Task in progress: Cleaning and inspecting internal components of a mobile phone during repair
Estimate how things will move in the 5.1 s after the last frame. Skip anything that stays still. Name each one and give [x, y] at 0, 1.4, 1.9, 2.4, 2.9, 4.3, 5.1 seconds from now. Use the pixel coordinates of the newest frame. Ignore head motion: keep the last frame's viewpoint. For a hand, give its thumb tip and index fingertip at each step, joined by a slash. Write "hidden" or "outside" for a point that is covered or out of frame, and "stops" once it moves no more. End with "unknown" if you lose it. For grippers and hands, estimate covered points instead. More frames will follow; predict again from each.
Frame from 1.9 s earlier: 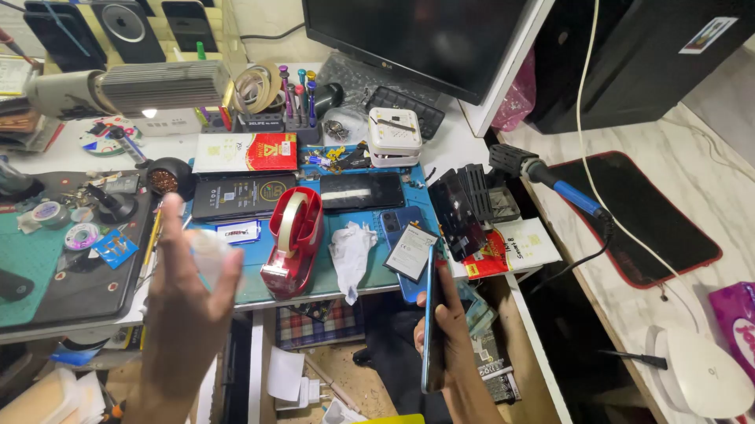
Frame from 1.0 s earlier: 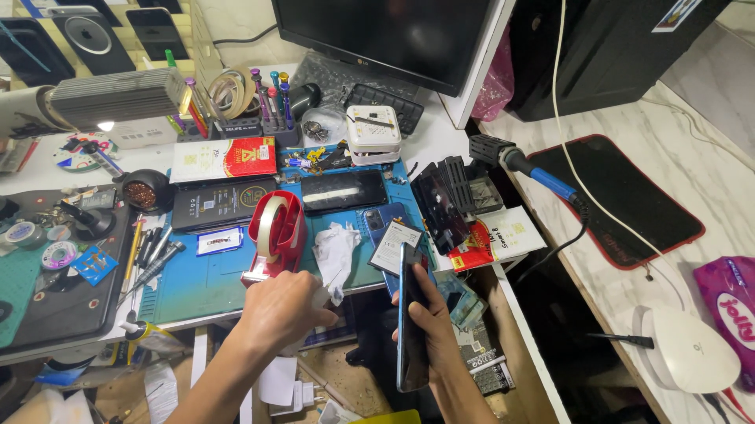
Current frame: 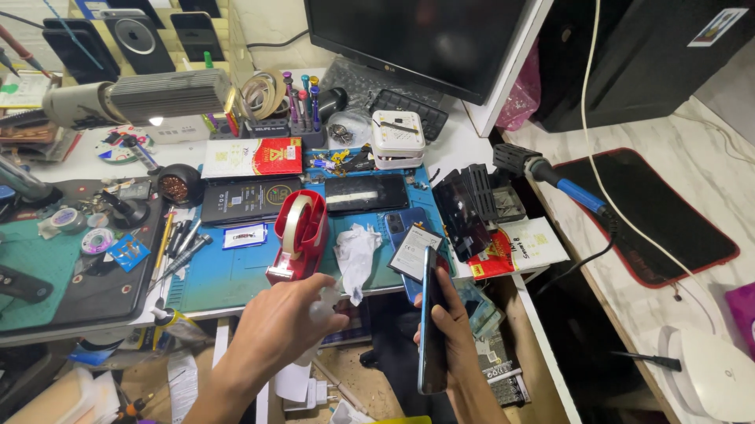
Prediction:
small translucent squeeze bottle: [316, 320] [197, 258] stops
crumpled white wipe: [356, 258] [356, 258] [352, 329] [345, 345] [337, 338] [333, 343] [348, 388]
left hand: [347, 324]/[329, 288] [371, 273]/[378, 257] [359, 304]/[344, 311] [354, 328]/[351, 326] [340, 327]/[344, 319] [318, 336]/[322, 326] [378, 366]/[381, 364]
right hand: [435, 308]/[439, 271] [433, 311]/[437, 272] [433, 310]/[438, 273] [431, 312]/[436, 274] [427, 311]/[434, 273] [428, 312]/[433, 274] [419, 314]/[431, 275]

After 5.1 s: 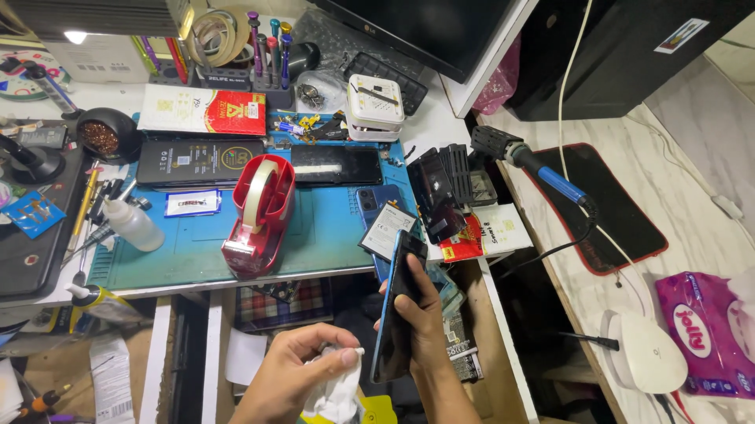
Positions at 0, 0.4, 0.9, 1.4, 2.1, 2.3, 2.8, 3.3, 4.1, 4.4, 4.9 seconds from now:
blue smartphone with black screen: [396, 307] [389, 309] [389, 309] [392, 307] [383, 312] [380, 311] [375, 319] [370, 323] [375, 324] [378, 325] [380, 335]
crumpled white wipe: [336, 387] [319, 365] [325, 366] [342, 391] [337, 342] [330, 377] [335, 387] [335, 358] [342, 351] [352, 362] [351, 351]
left hand: [355, 354]/[357, 351] [332, 331]/[335, 321] [330, 329]/[338, 315] [356, 359]/[355, 356] [349, 310]/[341, 311] [342, 341]/[340, 337] [350, 355]/[340, 355] [345, 317]/[334, 325] [354, 308]/[338, 320] [367, 323]/[349, 329] [368, 318]/[362, 259]
right hand: [399, 299]/[411, 258] [383, 302]/[395, 260] [380, 304]/[393, 261] [385, 302]/[400, 260] [363, 313]/[378, 269] [367, 308]/[382, 265] [359, 316]/[371, 273] [355, 323]/[363, 279] [370, 334]/[372, 286] [381, 329]/[380, 283] [388, 341]/[380, 290]

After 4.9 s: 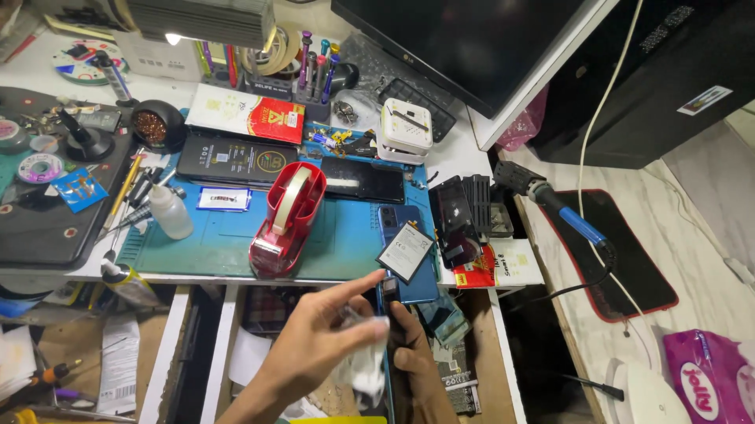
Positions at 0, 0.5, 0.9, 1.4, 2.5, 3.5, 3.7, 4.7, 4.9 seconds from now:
crumpled white wipe: [365, 359] [355, 335] [348, 350] [348, 350] [353, 325] [362, 328] [358, 347] stops
left hand: [385, 328]/[384, 271] [372, 305]/[379, 279] [377, 325]/[377, 276] [377, 329]/[378, 275] [367, 291]/[376, 279] [378, 296]/[385, 275] [385, 319]/[385, 277] stops
right hand: [398, 356]/[394, 305] [384, 356]/[380, 307] [382, 353]/[381, 304] [382, 349]/[381, 301] [379, 352]/[377, 304] [386, 352]/[388, 305] stops

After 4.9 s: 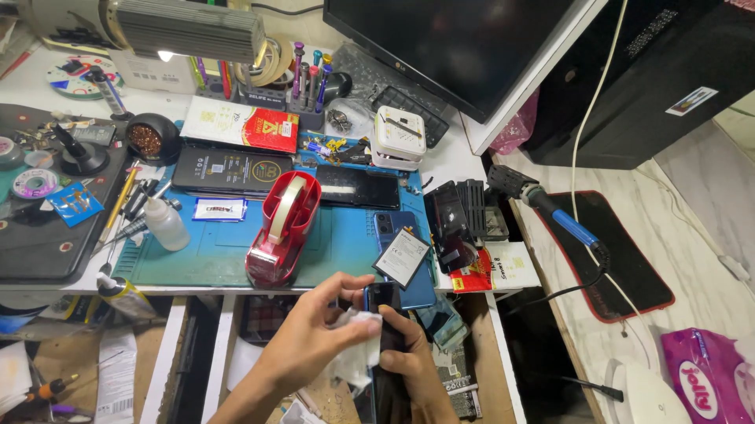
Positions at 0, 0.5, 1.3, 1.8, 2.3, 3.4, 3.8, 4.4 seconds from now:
blue smartphone with black screen: [388, 353] [387, 355] [383, 356] [383, 356] [387, 347] [408, 323] [410, 323] [395, 335]
crumpled white wipe: [357, 355] [351, 342] [353, 335] [349, 326] [355, 370] [316, 415] [346, 390] [346, 383]
left hand: [379, 328]/[378, 285] [372, 309]/[375, 290] [372, 303]/[364, 272] [366, 287]/[349, 301] [375, 334]/[353, 348] [337, 388]/[328, 371] [363, 361]/[357, 362] [365, 348]/[346, 361]
right hand: [384, 359]/[384, 311] [379, 362]/[380, 315] [374, 356]/[375, 307] [371, 359]/[375, 310] [374, 341]/[385, 299] [404, 306]/[428, 277] [400, 312]/[427, 282] [379, 331]/[398, 296]

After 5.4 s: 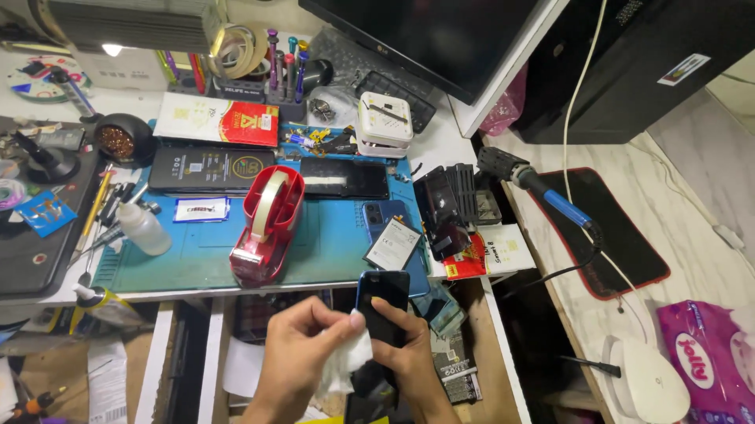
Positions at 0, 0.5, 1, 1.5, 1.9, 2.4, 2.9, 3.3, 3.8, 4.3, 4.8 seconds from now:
blue smartphone with black screen: [381, 337] [379, 340] [403, 329] [399, 316] [397, 316] [399, 316] [401, 312] [401, 313] [401, 314] [394, 317] [388, 319]
crumpled white wipe: [344, 359] [350, 321] [306, 407] [332, 413] [342, 411] [315, 378] [303, 401] [326, 410] [329, 405] [316, 390] [313, 370]
left hand: [361, 307]/[346, 324] [365, 285]/[347, 303] [317, 409]/[305, 396] [332, 400]/[330, 398] [347, 384]/[349, 379] [314, 370]/[300, 380] [312, 373]/[318, 378] [345, 374]/[348, 367] [353, 373]/[355, 358] [346, 360]/[345, 363] [343, 359]/[336, 368]
right hand: [364, 343]/[376, 299] [367, 338]/[379, 294] [414, 310]/[419, 274] [404, 301]/[416, 267] [398, 303]/[413, 269] [404, 302]/[418, 267] [405, 298]/[422, 266] [402, 299]/[423, 267] [399, 305]/[422, 272] [381, 311]/[406, 278] [377, 309]/[400, 276]

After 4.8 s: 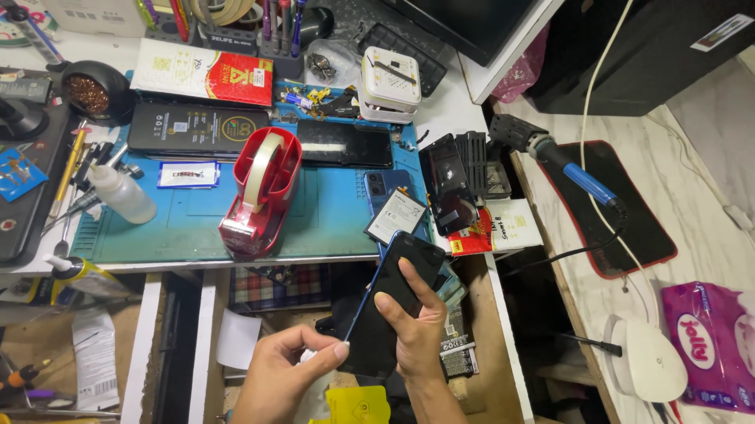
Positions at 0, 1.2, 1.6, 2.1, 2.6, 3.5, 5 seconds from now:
blue smartphone with black screen: [390, 306] [383, 309] [382, 311] [379, 316] [378, 311] [373, 323] [371, 331]
crumpled white wipe: [311, 359] [306, 360] [311, 349] [317, 323] [307, 319] stops
left hand: [344, 348]/[336, 357] [346, 343]/[336, 354] [349, 331]/[337, 343] [352, 314]/[341, 330] [345, 305]/[331, 318] [351, 305]/[339, 323] [349, 288]/[337, 304]
right hand: [379, 296]/[403, 261] [370, 305]/[389, 268] [368, 307]/[386, 269] [364, 312]/[380, 274] [365, 309]/[381, 267] [362, 322]/[373, 281] [358, 330]/[367, 286]

